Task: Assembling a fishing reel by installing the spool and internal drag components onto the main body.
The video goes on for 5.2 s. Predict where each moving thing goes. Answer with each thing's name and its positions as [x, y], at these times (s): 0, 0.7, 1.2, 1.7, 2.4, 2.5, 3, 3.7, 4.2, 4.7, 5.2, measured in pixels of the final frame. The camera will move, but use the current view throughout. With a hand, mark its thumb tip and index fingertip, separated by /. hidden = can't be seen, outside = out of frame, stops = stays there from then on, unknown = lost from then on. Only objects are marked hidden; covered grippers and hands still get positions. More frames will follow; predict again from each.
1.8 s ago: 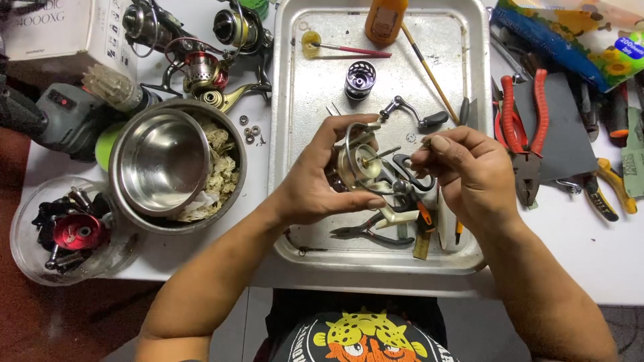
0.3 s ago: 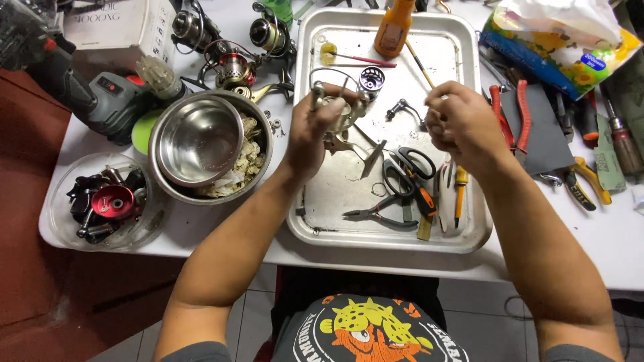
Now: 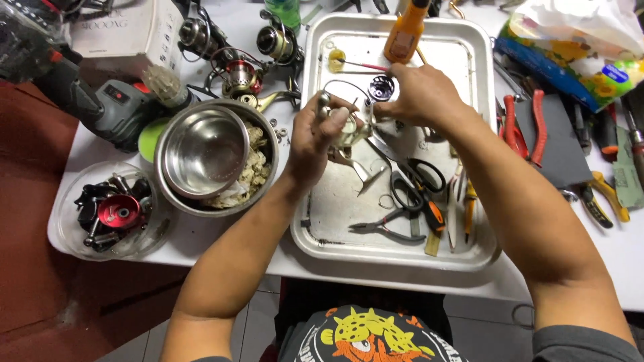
silver fishing reel body: [345, 134] [379, 183] [368, 148] [371, 151] [377, 158] [378, 159] [382, 166] [380, 166] [382, 172] [384, 178] [379, 159]
dark purple reel spool: [381, 88] [429, 129] [426, 148] [423, 162] [412, 152] [412, 154] [413, 165] [416, 168] [422, 174] [423, 183] [417, 160]
left hand: [347, 117]/[349, 112] [389, 160]/[388, 146] [403, 157]/[371, 123] [403, 165]/[384, 145] [394, 172]/[384, 137] [394, 173]/[384, 136] [397, 182]/[396, 131] [398, 179]/[399, 127] [396, 187]/[407, 124] [410, 201]/[414, 134] [401, 169]/[405, 118]
right hand: [371, 113]/[390, 80] [413, 148]/[434, 108] [414, 177]/[427, 126] [405, 182]/[425, 137] [408, 167]/[416, 125] [410, 165]/[414, 126] [415, 181]/[412, 143] [416, 186]/[415, 145] [411, 202]/[420, 156] [404, 210]/[420, 168] [429, 189]/[425, 141]

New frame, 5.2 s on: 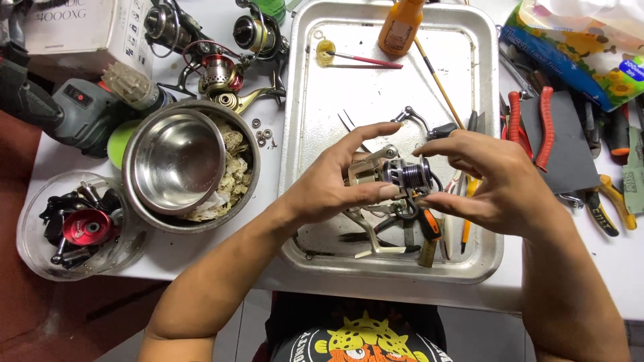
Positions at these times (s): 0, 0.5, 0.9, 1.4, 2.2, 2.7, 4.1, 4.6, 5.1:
silver fishing reel body: [368, 176] [368, 181] [370, 182] [368, 174] [369, 194] [367, 189] [387, 178] stops
dark purple reel spool: [411, 176] [407, 180] [406, 180] [402, 173] [395, 195] [390, 185] [414, 161] [411, 168] [415, 169]
left hand: [392, 190]/[398, 128] [383, 180]/[392, 127] [382, 174]/[391, 128] [384, 175]/[374, 112] [387, 175]/[397, 144] [375, 164]/[391, 135] [401, 208]/[390, 130] [391, 186]/[398, 133] [392, 193]/[393, 122]
right hand: [424, 206]/[421, 152] [420, 208]/[417, 164] [420, 205]/[410, 158] [411, 191]/[405, 162] [381, 228]/[415, 192] [392, 214]/[398, 160] [433, 150]/[415, 152] [429, 177]/[418, 150] [432, 188]/[420, 153]

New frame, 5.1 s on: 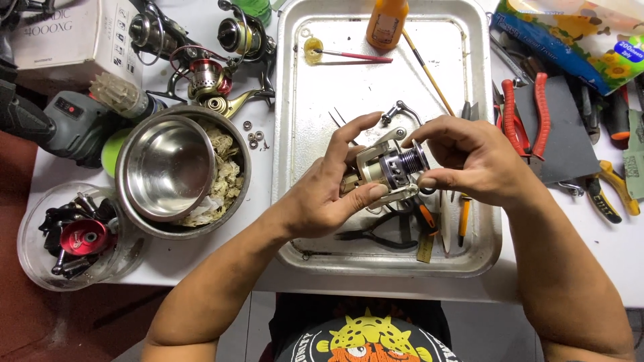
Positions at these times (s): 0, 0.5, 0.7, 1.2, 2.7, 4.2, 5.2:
dark purple reel spool: [404, 164] [399, 165] [395, 165] [398, 163] [404, 172] [410, 181] [406, 176]
left hand: [380, 189]/[377, 117] [385, 187]/[368, 113] [386, 182]/[357, 105] [381, 176]/[357, 102] [385, 205]/[368, 108] [389, 206]/[376, 112] [386, 201]/[387, 121]
right hand: [422, 182]/[410, 147] [414, 177]/[404, 151] [409, 183]/[397, 155] [413, 178]/[402, 149] [405, 204]/[412, 146] [417, 219]/[418, 160] [407, 202]/[407, 152]

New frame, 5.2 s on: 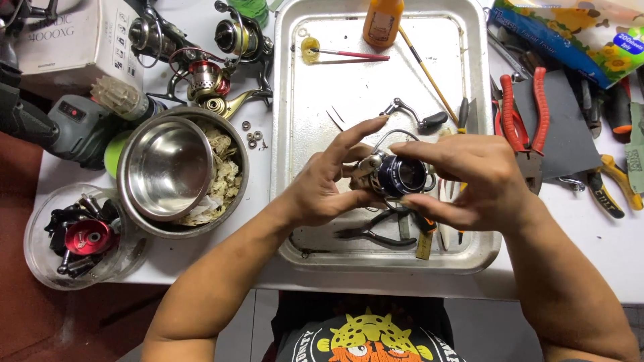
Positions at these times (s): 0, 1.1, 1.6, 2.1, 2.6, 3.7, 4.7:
left hand: [382, 199]/[381, 120] [384, 197]/[368, 118] [383, 195]/[367, 117] [383, 207]/[384, 116] [380, 207]/[390, 121] [375, 202]/[376, 109] [383, 195]/[349, 114]
right hand: [402, 199]/[401, 150] [397, 202]/[402, 139] [394, 200]/[415, 147] [417, 212]/[418, 156] [417, 184]/[416, 173] [428, 170]/[425, 153] [399, 201]/[410, 143]

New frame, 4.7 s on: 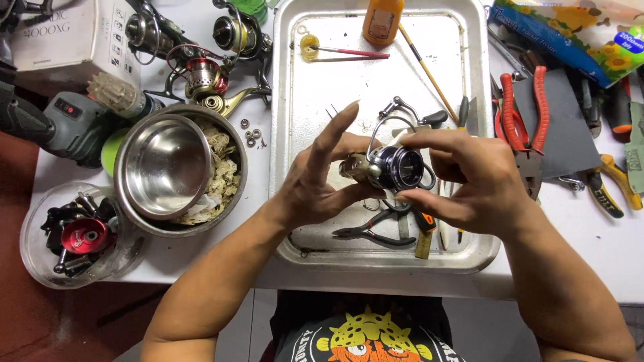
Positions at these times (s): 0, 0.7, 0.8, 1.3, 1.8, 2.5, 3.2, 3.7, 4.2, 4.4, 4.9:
dark purple reel spool: [399, 168] [398, 159] [400, 160] [397, 155] [398, 160] [400, 165] [404, 167] [404, 167] [404, 166] [403, 164] [399, 163]
left hand: [383, 194]/[349, 111] [380, 183]/[357, 120] [382, 185]/[360, 126] [378, 180]/[356, 120] [377, 181]/[351, 120] [379, 184]/[349, 116] [383, 191]/[357, 121] [383, 194]/[356, 118] [388, 197]/[360, 121] [387, 196]/[361, 124] [385, 188]/[350, 109]
right hand: [399, 199]/[410, 141] [399, 181]/[402, 135] [393, 186]/[417, 147] [392, 196]/[403, 128] [403, 184]/[406, 139] [394, 191]/[406, 143] [396, 192]/[411, 148] [403, 204]/[405, 142] [411, 187]/[408, 145] [418, 171]/[420, 165] [411, 189]/[406, 140]

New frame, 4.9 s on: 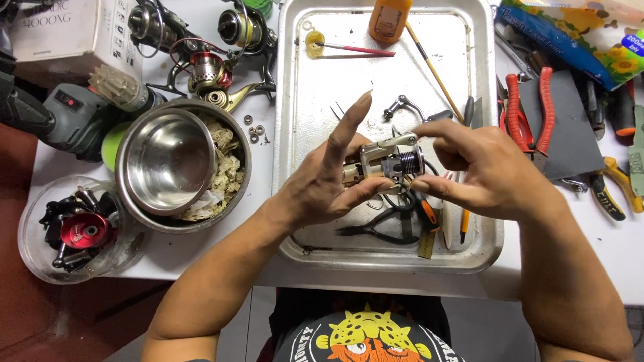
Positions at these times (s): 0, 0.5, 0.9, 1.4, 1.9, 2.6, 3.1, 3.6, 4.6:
silver fishing reel body: [368, 166] [367, 166] [365, 165] [363, 168] [364, 169] [360, 168] [343, 178] [335, 144] [370, 144]
dark purple reel spool: [404, 163] [400, 164] [395, 164] [386, 168] [393, 168] [387, 169] [353, 166] [340, 109] [367, 107]
left hand: [390, 188]/[358, 107] [386, 180]/[353, 101] [383, 174]/[347, 96] [369, 157]/[332, 88] [370, 156]/[333, 90] [363, 152]/[341, 81] [339, 123]/[370, 120] [305, 104]/[349, 113] [362, 144]/[362, 111]
right hand: [416, 189]/[412, 139] [411, 186]/[413, 144] [405, 171]/[410, 161] [392, 186]/[399, 152] [401, 193]/[404, 151] [399, 205]/[404, 145] [396, 213]/[403, 131] [387, 178]/[396, 160] [423, 121]/[411, 138]

